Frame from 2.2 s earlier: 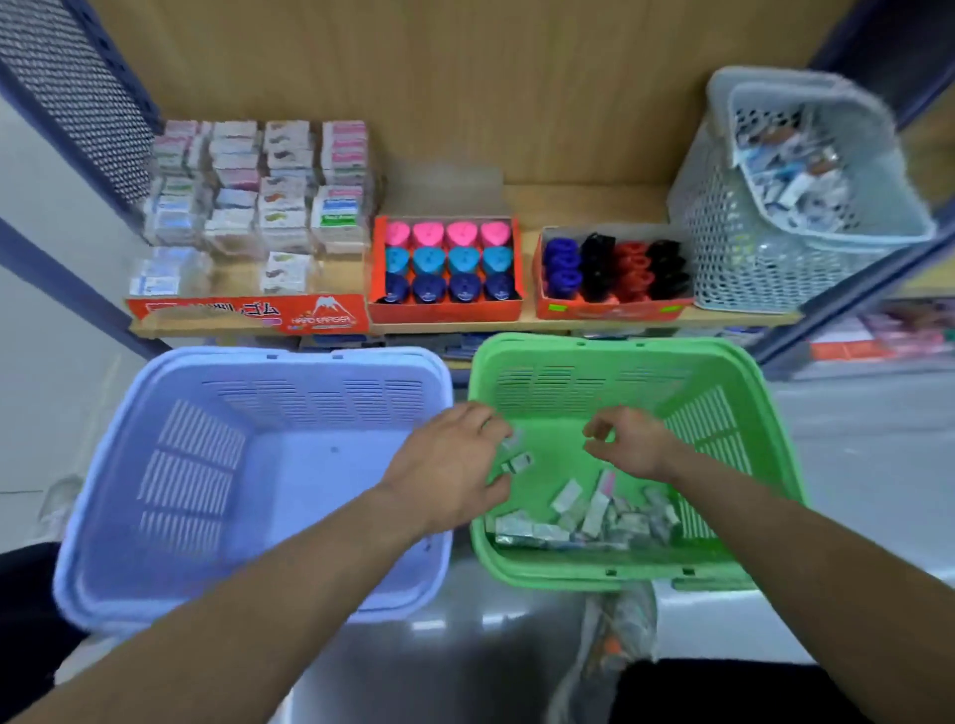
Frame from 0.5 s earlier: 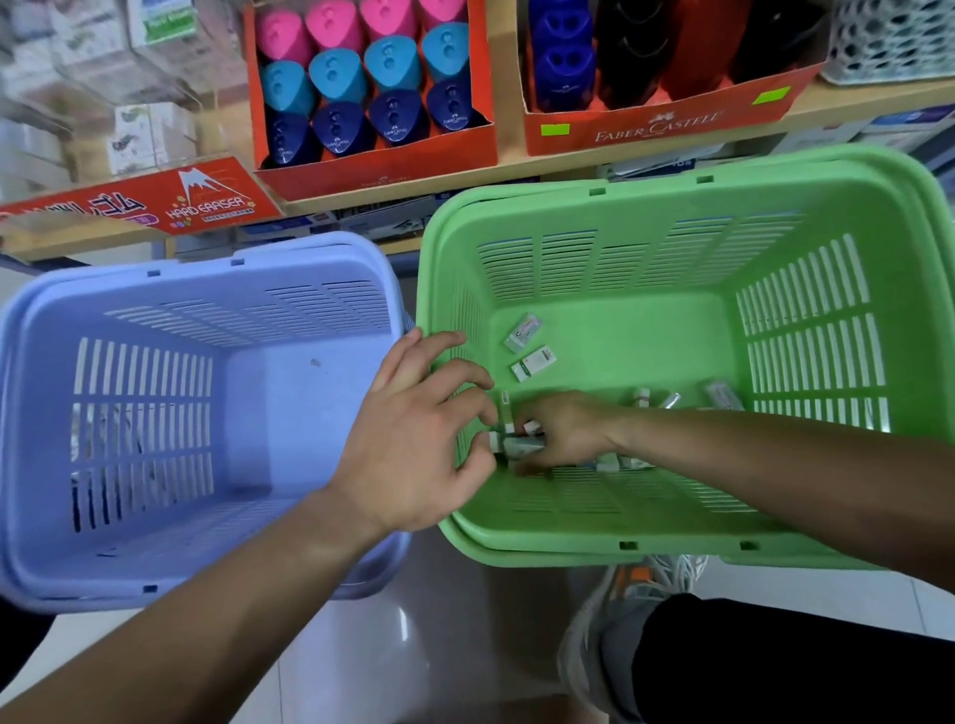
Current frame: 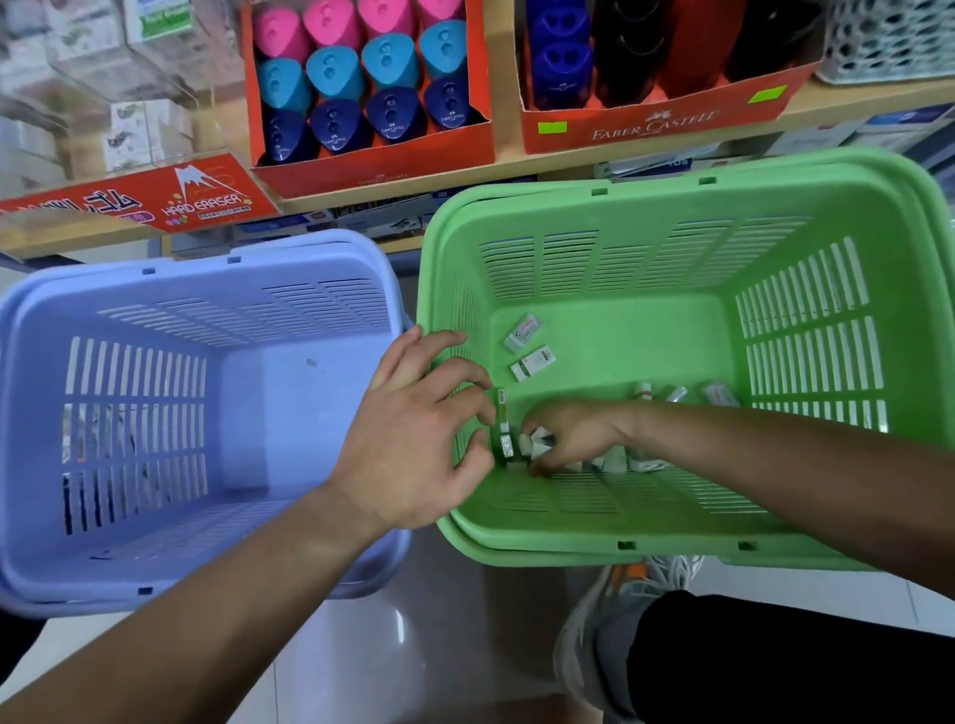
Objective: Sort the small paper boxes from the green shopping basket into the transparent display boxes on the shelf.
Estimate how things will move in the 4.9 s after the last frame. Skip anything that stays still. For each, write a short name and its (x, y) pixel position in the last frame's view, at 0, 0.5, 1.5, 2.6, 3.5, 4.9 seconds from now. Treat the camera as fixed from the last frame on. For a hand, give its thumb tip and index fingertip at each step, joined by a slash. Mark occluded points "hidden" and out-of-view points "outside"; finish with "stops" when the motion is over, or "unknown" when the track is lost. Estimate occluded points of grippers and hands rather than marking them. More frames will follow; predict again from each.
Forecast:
white box with orange-brown picture: hidden hidden (585, 318) (572, 329) (301, 238) (115, 111)
pale green-white small box: hidden hidden hidden hidden (205, 338) outside
white box with blue edge: hidden hidden hidden hidden (156, 271) outside
left hand: (483, 434)/(486, 424) (502, 439)/(496, 390) (534, 334)/(518, 291) (574, 361)/(533, 328) (259, 307)/(223, 248) outside
right hand: (524, 470)/(517, 432) (520, 391)/(554, 387) (553, 350)/(539, 335) (576, 334)/(559, 332) (314, 267)/(283, 225) (92, 71)/(106, 73)

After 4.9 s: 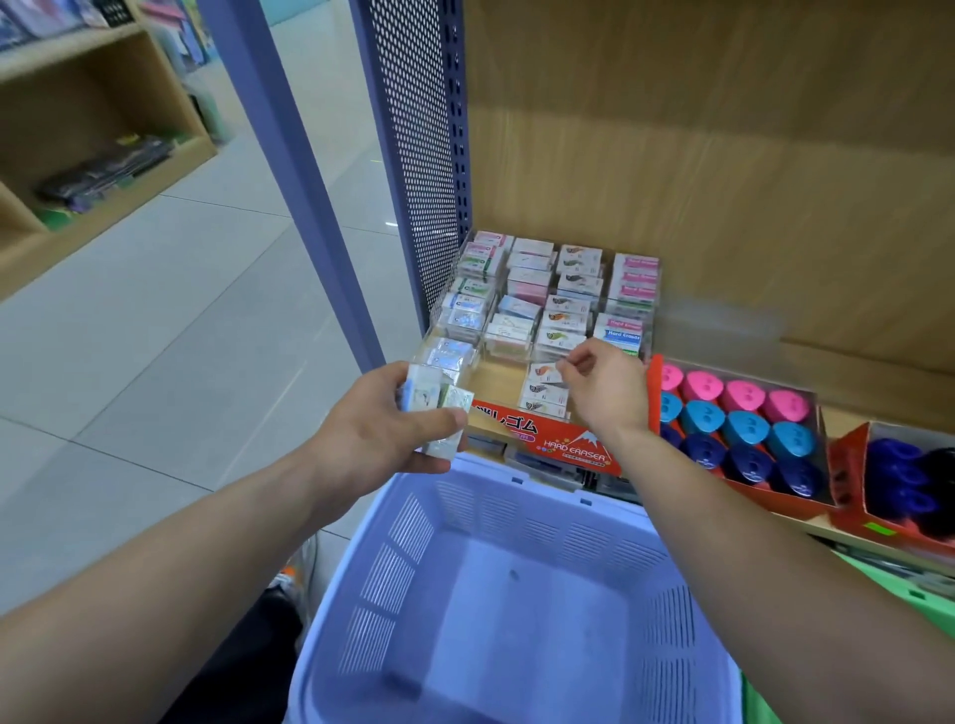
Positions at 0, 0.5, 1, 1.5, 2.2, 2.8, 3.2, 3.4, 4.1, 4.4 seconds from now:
pale green-white small box: (449, 421) (471, 418) (528, 405) (529, 423) (515, 312) stops
white box with pink label: hidden hidden (488, 393) (465, 405) (397, 365) (446, 376) (478, 370) (485, 368) (560, 399) (531, 360)
white box with blue edge: (422, 388) (439, 386) (461, 393) (441, 397) (368, 362) (398, 368) (404, 364) (421, 371) (422, 394) (393, 396)
lilac small box: hidden hidden hidden hidden hidden hidden hidden hidden (406, 397) (373, 397)
left hand: (466, 416)/(453, 390) (491, 409)/(477, 381) (515, 415)/(503, 383) (490, 423)/(476, 392) (422, 383)/(407, 362) (449, 402)/(432, 365) (455, 389)/(439, 372) (471, 401)/(452, 381) (446, 411)/(434, 387) (411, 407)/(405, 397)
right hand: (564, 358)/(569, 361) (561, 383)/(540, 374) (541, 391)/(533, 389) (542, 426)/(542, 410) (525, 301)/(526, 296) (462, 355)/(448, 346) (485, 388)/(492, 368) (498, 378)/(502, 363) (557, 411)/(555, 385) (530, 363)/(519, 342)

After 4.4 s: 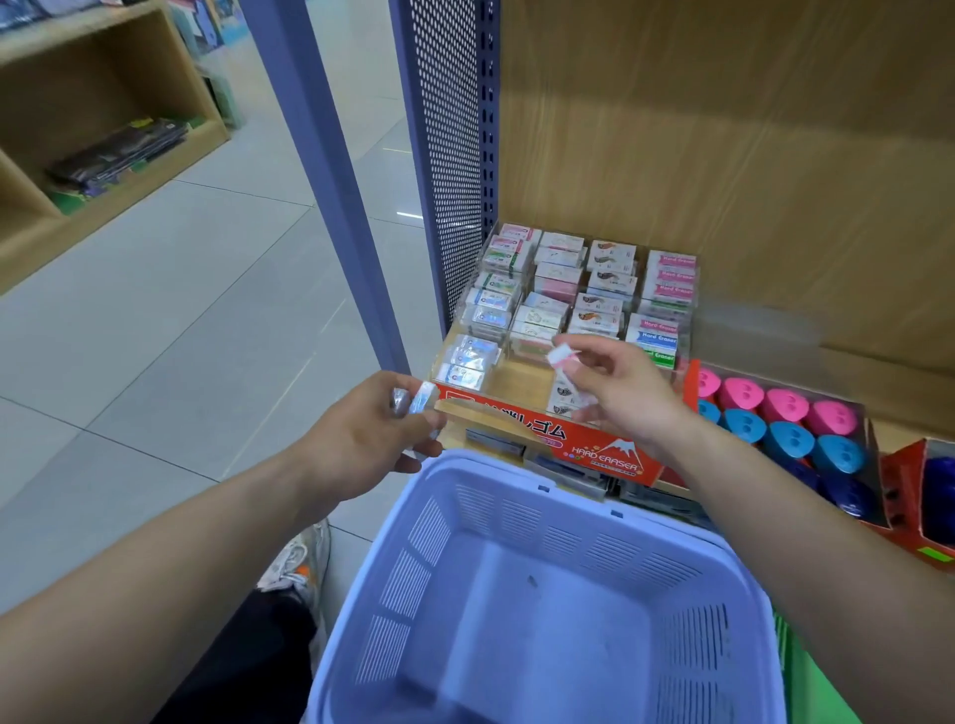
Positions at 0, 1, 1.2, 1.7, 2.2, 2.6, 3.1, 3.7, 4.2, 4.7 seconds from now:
white box with pink label: (564, 363) (477, 341) stops
white box with blue edge: (422, 400) (419, 391) (454, 391) (558, 393) (609, 404) (568, 300) (542, 299) stops
lilac small box: (400, 400) (383, 385) (404, 378) (463, 370) (493, 395) (461, 383) (469, 376) (519, 434) (549, 405) (513, 399)
left hand: (440, 412)/(432, 400) (419, 382)/(426, 377) (456, 390)/(459, 377) (494, 382)/(510, 370) (511, 400)/(512, 387) (464, 397)/(476, 384) (466, 386)/(468, 366) (498, 448)/(496, 422) (488, 440)/(495, 407) (455, 435)/(465, 372)
right hand: (564, 367)/(552, 344) (470, 358)/(460, 359) (478, 376)/(468, 370) (571, 378)/(561, 373) (613, 435)/(615, 405) (584, 308)/(571, 293) (564, 298)/(558, 296) (528, 446)/(534, 429) (558, 409)/(563, 399) (518, 386)/(513, 393)

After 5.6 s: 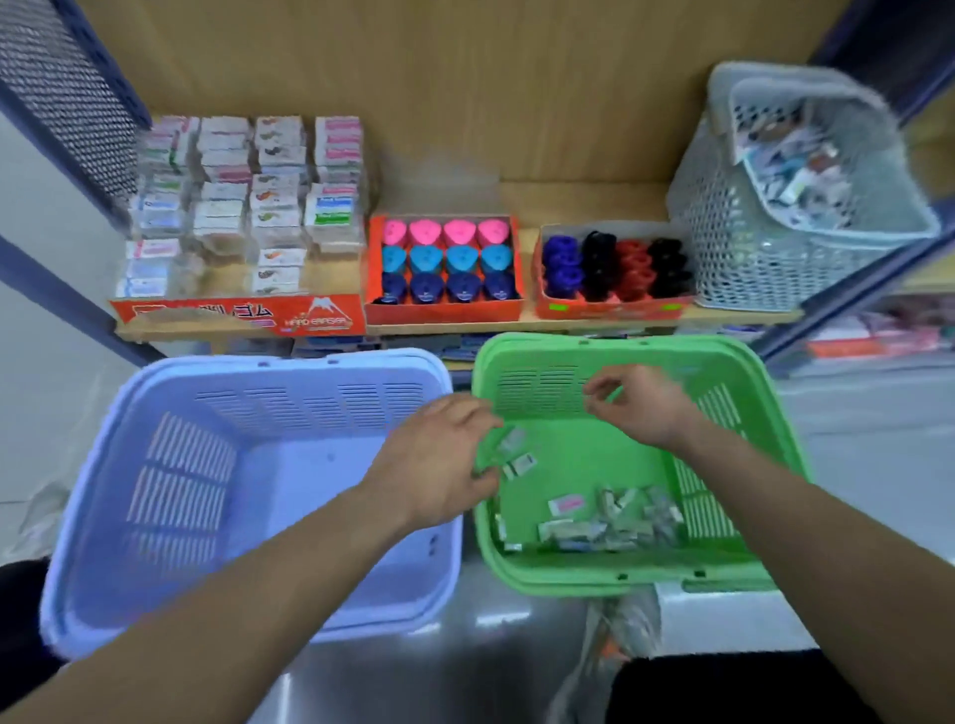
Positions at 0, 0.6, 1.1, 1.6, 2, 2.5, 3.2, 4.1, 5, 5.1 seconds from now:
lilac small box: hidden hidden hidden hidden hidden hidden hidden (634, 395) (586, 392) (582, 392)
white box with dark green stripe: hidden hidden hidden hidden hidden hidden hidden (635, 444) (578, 428) (576, 427)
white box with lime green edge: hidden hidden hidden hidden hidden hidden hidden (591, 391) (522, 402) (530, 408)
left hand: (502, 467)/(502, 413) (500, 474)/(506, 450) (500, 474)/(504, 456) (501, 472)/(504, 462) (500, 473)/(502, 462) (501, 472)/(502, 461) (501, 473)/(503, 457) (578, 408)/(581, 404) (537, 401)/(531, 393) (554, 412)/(539, 397)
right hand: (587, 404)/(588, 395) (523, 486)/(510, 444) (488, 516)/(493, 477) (488, 529)/(485, 500) (509, 541)/(509, 532) (541, 547)/(530, 527) (530, 524)/(525, 509) (588, 432)/(588, 398) (572, 427)/(554, 389) (567, 425)/(552, 390)

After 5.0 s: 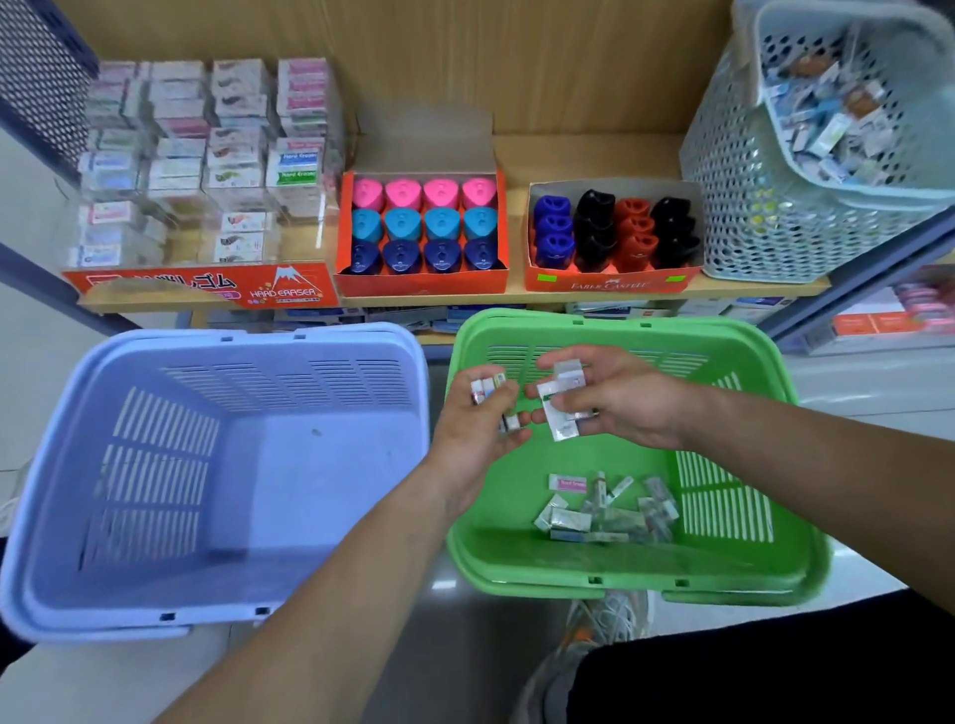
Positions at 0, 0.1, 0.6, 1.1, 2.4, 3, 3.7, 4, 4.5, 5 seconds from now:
lilac small box: (569, 373) (564, 373) (561, 347) (454, 329) (97, 222) (176, 248) hidden hidden hidden (189, 256)
white box with dark green stripe: (558, 412) (555, 412) (535, 392) (402, 383) outside outside (35, 273) (83, 242) (82, 246) (161, 276)
white box with lime green edge: (498, 384) (506, 390) (498, 381) (370, 350) outside outside outside outside outside (2, 247)
white box with light blue side: (488, 388) (496, 393) (485, 386) (359, 353) outside outside outside outside outside outside
white box with red stripe: (477, 391) (485, 394) (474, 386) (351, 350) outside outside outside outside outside outside
left hand: (514, 383)/(508, 374) (532, 395)/(517, 378) (546, 393)/(512, 364) (412, 374)/(398, 344) outside outside outside (19, 238)/outside (25, 222)/(14, 204) (46, 258)/(31, 230)
right hand: (551, 411)/(534, 370) (545, 409)/(532, 370) (539, 372)/(536, 349) (452, 338)/(442, 322) (108, 225)/(99, 213) (177, 235)/(167, 233) (5, 263)/outside (62, 237)/(54, 209) (49, 235)/(32, 246) (157, 285)/(143, 266)

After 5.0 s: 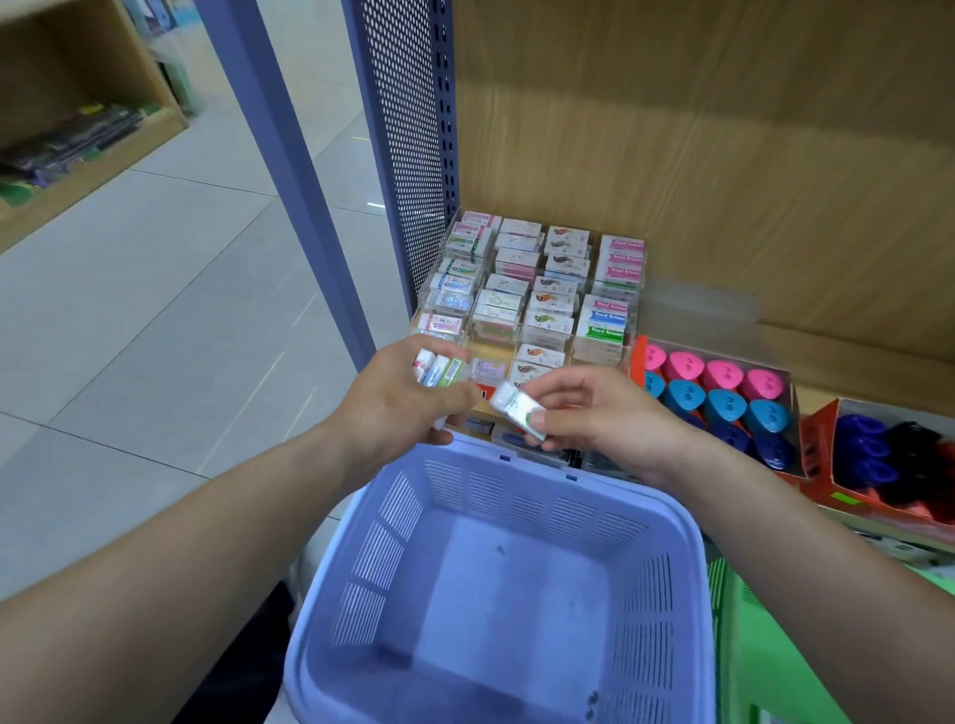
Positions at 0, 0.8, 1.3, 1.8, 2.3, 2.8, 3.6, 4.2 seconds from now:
white box with dark green stripe: (519, 409) (485, 350) (479, 348) (485, 349) stops
white box with lime green edge: (452, 372) (385, 396) (402, 396) (462, 375) (541, 370) (524, 375) (529, 299) (494, 303)
white box with light blue side: (434, 370) (367, 396) (379, 393) (429, 356) (476, 369) (464, 368) (436, 355) (447, 357)
white box with red stripe: (422, 363) (352, 390) (364, 387) (409, 354) (458, 364) (449, 361) (419, 354) (418, 353)
left hand: (483, 390)/(470, 362) (400, 412)/(389, 386) (412, 407)/(403, 387) (469, 371)/(459, 350) (515, 375)/(509, 367) (508, 380)/(492, 362) (456, 359)/(446, 348) (447, 365)/(443, 342)
right hand: (530, 423)/(520, 402) (501, 339)/(495, 348) (490, 361)/(487, 355) (478, 370)/(471, 352) (550, 372)/(534, 335) (535, 379)/(540, 368) (543, 301)/(542, 291) (516, 313)/(500, 313)

